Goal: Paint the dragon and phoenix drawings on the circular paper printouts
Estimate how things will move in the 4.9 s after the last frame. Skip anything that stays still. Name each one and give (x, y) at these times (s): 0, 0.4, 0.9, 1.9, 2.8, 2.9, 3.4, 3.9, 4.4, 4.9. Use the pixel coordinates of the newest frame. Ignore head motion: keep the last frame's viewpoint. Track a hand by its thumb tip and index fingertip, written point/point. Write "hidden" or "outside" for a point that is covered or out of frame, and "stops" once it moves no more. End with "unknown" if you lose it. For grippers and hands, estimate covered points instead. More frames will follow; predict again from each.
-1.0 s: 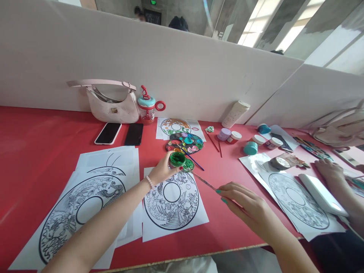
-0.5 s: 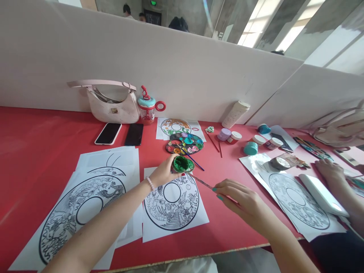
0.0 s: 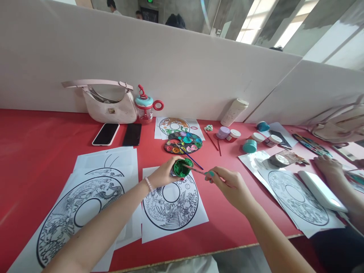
green paint jar: (181, 169) (180, 169) (180, 167) (179, 164) (174, 158) (173, 158) (174, 159) (176, 162) (179, 166) (180, 168)
red-handled paintbrush: (204, 174) (203, 172) (209, 175) (209, 159) (214, 157) (214, 157) (213, 155) (207, 171) (207, 170) (209, 170)
left hand: (184, 180)/(184, 160) (184, 180)/(184, 160) (183, 177)/(182, 158) (182, 173)/(178, 155) (180, 165)/(173, 152) (180, 165)/(172, 151) (180, 165)/(172, 152) (181, 171)/(176, 154) (183, 176)/(181, 157) (184, 179)/(183, 159)
right hand: (211, 172)/(210, 182) (215, 168)/(210, 177) (226, 175)/(221, 181) (213, 165)/(210, 165) (223, 160)/(219, 162) (224, 159)/(219, 161) (220, 160)/(218, 160) (220, 171)/(215, 181) (210, 166)/(207, 173) (221, 162)/(214, 173)

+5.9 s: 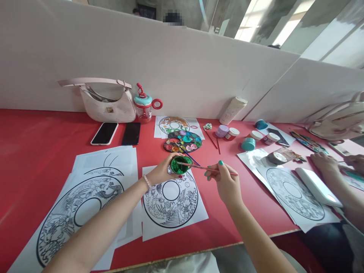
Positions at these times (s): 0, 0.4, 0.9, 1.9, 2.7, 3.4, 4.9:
green paint jar: (179, 166) (178, 164) (177, 160) (176, 159) (176, 158) (173, 156) (174, 160)
red-handled paintbrush: (206, 168) (209, 168) (216, 152) (212, 157) (218, 151) (208, 151) (192, 168)
left hand: (183, 177)/(182, 157) (183, 175)/(181, 155) (180, 170)/(176, 153) (181, 166)/(174, 152) (180, 165)/(174, 152) (178, 163)/(171, 149) (179, 169)/(174, 152)
right hand: (219, 161)/(209, 171) (223, 164)/(217, 171) (226, 154)/(223, 157) (221, 161)/(217, 165) (234, 151)/(226, 154) (224, 144)/(217, 152) (198, 167)/(197, 167)

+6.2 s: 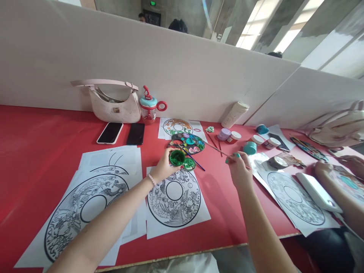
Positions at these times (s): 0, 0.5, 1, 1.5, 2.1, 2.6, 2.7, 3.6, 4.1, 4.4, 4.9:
green paint jar: (176, 159) (176, 158) (175, 158) (175, 158) (175, 157) (174, 157) (175, 156) (179, 163) (178, 164) stops
paint jar lid with green-stained inside: (189, 165) (189, 165) (189, 165) (189, 165) (189, 165) (188, 164) (188, 163) (186, 160) (182, 162) stops
red-handled paintbrush: (222, 152) (218, 155) (217, 157) (219, 158) (217, 163) stops
left hand: (181, 167)/(177, 151) (180, 165)/(174, 151) (179, 164)/(174, 152) (179, 164)/(174, 152) (179, 163)/(173, 151) (179, 162)/(172, 150) (179, 163)/(173, 150) (183, 172)/(179, 153) (183, 173)/(179, 150) (183, 174)/(178, 151) (183, 176)/(178, 151)
right hand: (234, 155)/(234, 156) (223, 157)/(223, 161) (224, 160)/(223, 165) (226, 162)/(225, 167) (224, 173)/(223, 169) (190, 170)/(197, 156) (189, 169)/(197, 155) (189, 167)/(194, 148) (185, 167)/(179, 155) (183, 168)/(175, 157) (184, 169)/(173, 161)

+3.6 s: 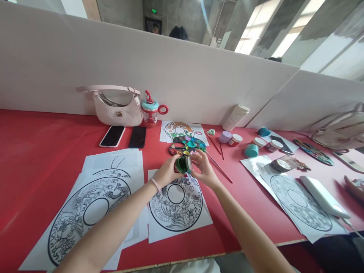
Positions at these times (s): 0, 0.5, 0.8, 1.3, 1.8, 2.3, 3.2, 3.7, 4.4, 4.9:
paint jar lid with green-stained inside: (188, 163) (184, 165) (183, 166) (183, 166) (183, 162) (183, 164) (180, 163) (179, 162) (183, 162) (184, 162)
left hand: (184, 175)/(180, 156) (184, 176)/(180, 153) (185, 177)/(180, 154) (185, 179)/(179, 154) (186, 173)/(184, 159) (185, 178)/(186, 161) (184, 180)/(182, 154) (184, 176)/(180, 152) (184, 175)/(182, 155) (175, 155)/(184, 158)
right hand: (190, 170)/(195, 151) (186, 170)/(181, 158) (185, 171)/(176, 160) (185, 172)/(174, 164) (185, 167)/(177, 157) (186, 171)/(176, 165) (179, 167)/(183, 164) (178, 163)/(180, 161) (182, 168)/(177, 158) (185, 168)/(177, 154)

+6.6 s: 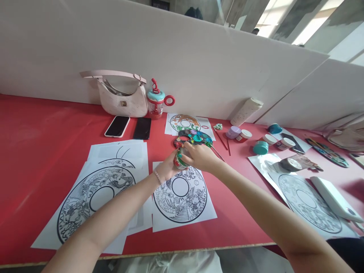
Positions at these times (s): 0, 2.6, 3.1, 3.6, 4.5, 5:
green paint jar: (180, 161) (180, 161) (180, 155) (180, 157) (179, 151) (238, 125)
paint jar lid with green-stained inside: (184, 155) hidden hidden hidden (181, 148) (242, 122)
left hand: (180, 147)/(186, 152) (178, 147)/(184, 151) (176, 145)/(177, 144) unknown
right hand: (180, 155)/(186, 148) (179, 150)/(185, 150) (179, 149)/(183, 149) (176, 157)/(178, 148) (173, 150)/(178, 147) (236, 121)/(243, 121)

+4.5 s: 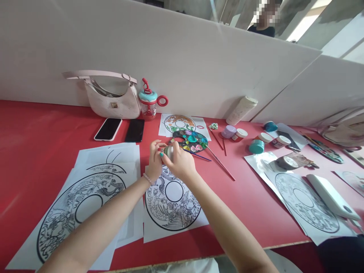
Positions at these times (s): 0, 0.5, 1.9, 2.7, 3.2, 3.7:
green paint jar: (168, 155) (232, 125) stops
paint jar lid with green-stained inside: (169, 152) (236, 121) stops
blue-handled paintbrush: (200, 156) (200, 156) (192, 149) (221, 148) (227, 153) (222, 153)
left hand: (160, 149)/(160, 143) (169, 151)/(168, 146) (166, 153)/(166, 146) (168, 154)/(168, 147) stops
right hand: (165, 153)/(171, 149) (230, 121)/(238, 120) (199, 154)/(197, 155) (223, 153)/(218, 149) (224, 145)/(222, 156) (220, 145)/(218, 156)

